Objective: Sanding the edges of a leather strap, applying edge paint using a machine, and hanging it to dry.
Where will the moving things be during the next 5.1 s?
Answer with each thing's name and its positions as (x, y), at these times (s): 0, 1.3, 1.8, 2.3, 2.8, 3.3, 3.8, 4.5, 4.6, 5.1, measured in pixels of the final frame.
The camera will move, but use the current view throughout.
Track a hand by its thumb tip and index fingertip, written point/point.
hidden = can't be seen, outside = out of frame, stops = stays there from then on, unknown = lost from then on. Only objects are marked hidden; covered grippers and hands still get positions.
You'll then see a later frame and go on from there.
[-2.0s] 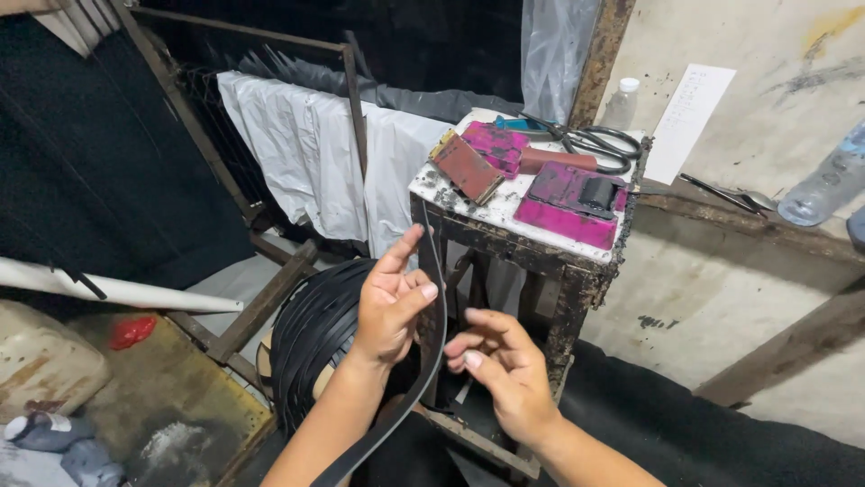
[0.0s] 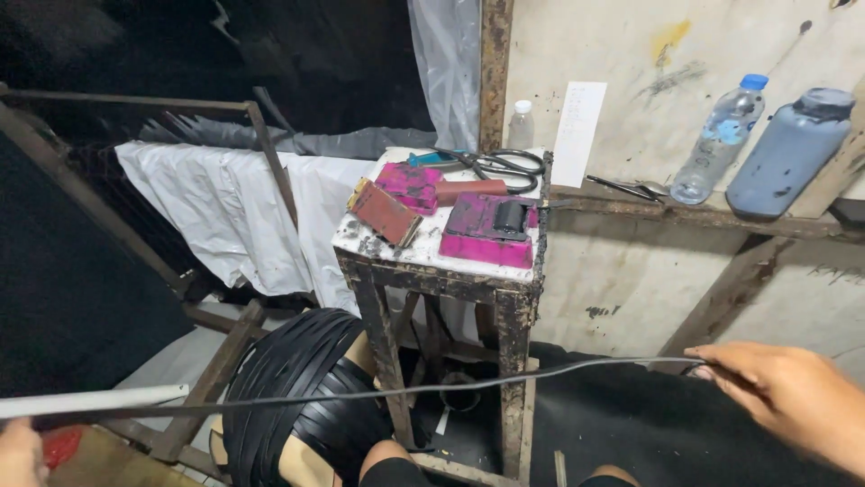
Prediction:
black leather strap: (365, 394) hidden (543, 384) (529, 278) (496, 279) (376, 209) (410, 139) (423, 146) (422, 148) (423, 158)
brown sanding block: (384, 214) (419, 146) (426, 160) stops
left hand: (58, 387)/(24, 392) (434, 178)/(414, 124) (487, 210)/(491, 190) (502, 288)/(500, 293) (456, 295)/(461, 289) (348, 213)/(352, 207) (383, 142)/(384, 137) (398, 137)/(401, 133) (397, 138)/(400, 135) (394, 153)/(393, 145)

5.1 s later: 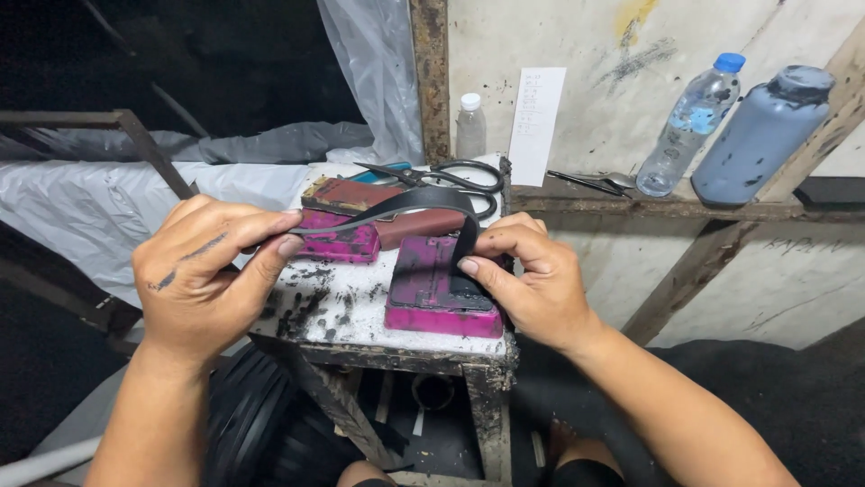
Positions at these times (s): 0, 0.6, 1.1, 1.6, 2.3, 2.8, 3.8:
black leather strap: (341, 226) (305, 224) (263, 251) (309, 273) (269, 282) (275, 281) (459, 275)
left hand: (295, 231)/(292, 219) (257, 226)/(255, 217) (215, 253)/(220, 243) (286, 283)/(294, 261) (440, 282)/(449, 266) (444, 282)/(450, 268) (438, 286)/(446, 274)
right hand: (465, 265)/(478, 254) (471, 264)/(473, 245) (460, 271)/(449, 253) (468, 275)/(452, 266) (478, 276)/(463, 271) (499, 280)/(494, 273) (612, 285)/(609, 284)

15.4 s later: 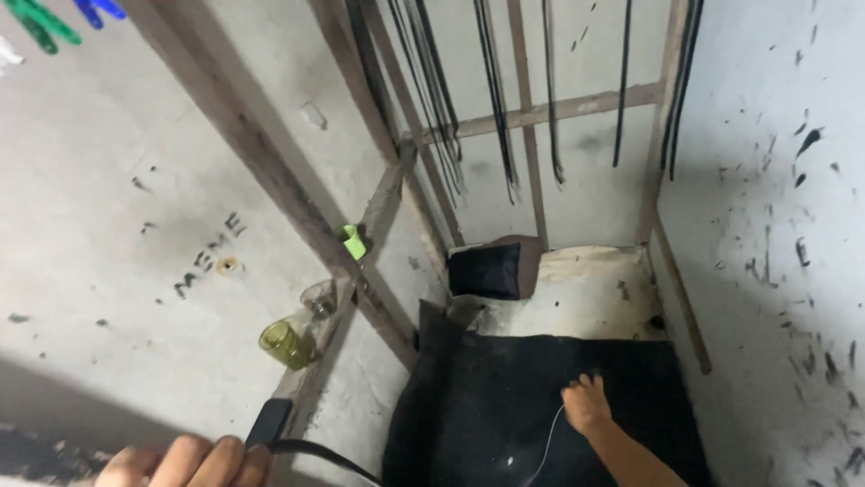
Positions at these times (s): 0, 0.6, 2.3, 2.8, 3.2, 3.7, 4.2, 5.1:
black leather strap: (345, 463) (547, 299) (606, 59) (618, 5) outside outside outside outside
left hand: (244, 422)/(251, 466) (505, 231)/(500, 236) unknown
right hand: (574, 402)/(568, 405) (544, 230)/(545, 217) outside outside outside outside outside outside

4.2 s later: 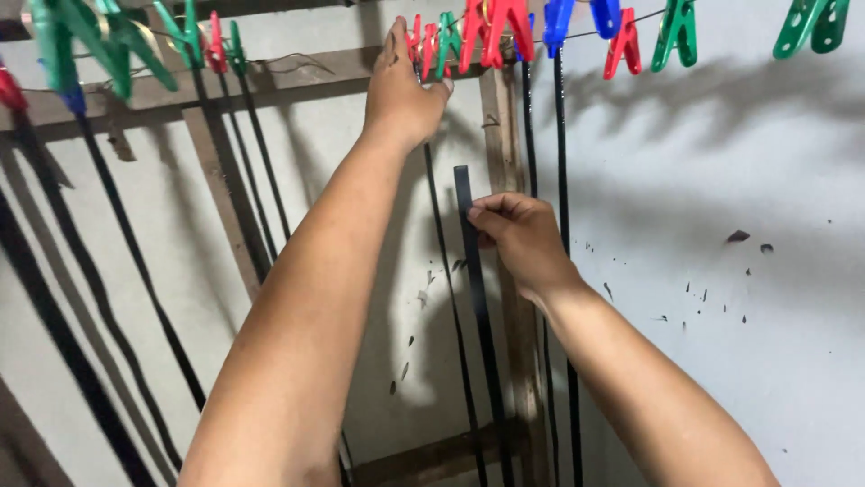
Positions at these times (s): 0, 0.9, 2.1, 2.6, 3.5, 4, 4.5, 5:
black leather strap: (485, 331) (485, 298) (492, 261) (486, 262) (465, 265) (456, 267) (455, 270) (451, 281)
red clothespin: (430, 51) (425, 37) (414, 59) (412, 64) (419, 56) (408, 51) stops
left hand: (445, 80)/(395, 16) (424, 64)/(421, 12) (301, 224)/(296, 220) (295, 256)/(293, 250) (387, 41)/(389, 32) (384, 34)/(382, 27) (376, 49)/(377, 50) (371, 38)/(374, 46)
right hand: (471, 210)/(469, 208) (475, 164)/(474, 161) (455, 123)/(450, 106) (455, 117)/(453, 101) (469, 191)/(452, 196) (474, 267)/(456, 274) (476, 289)/(452, 297) (481, 304)/(455, 312)

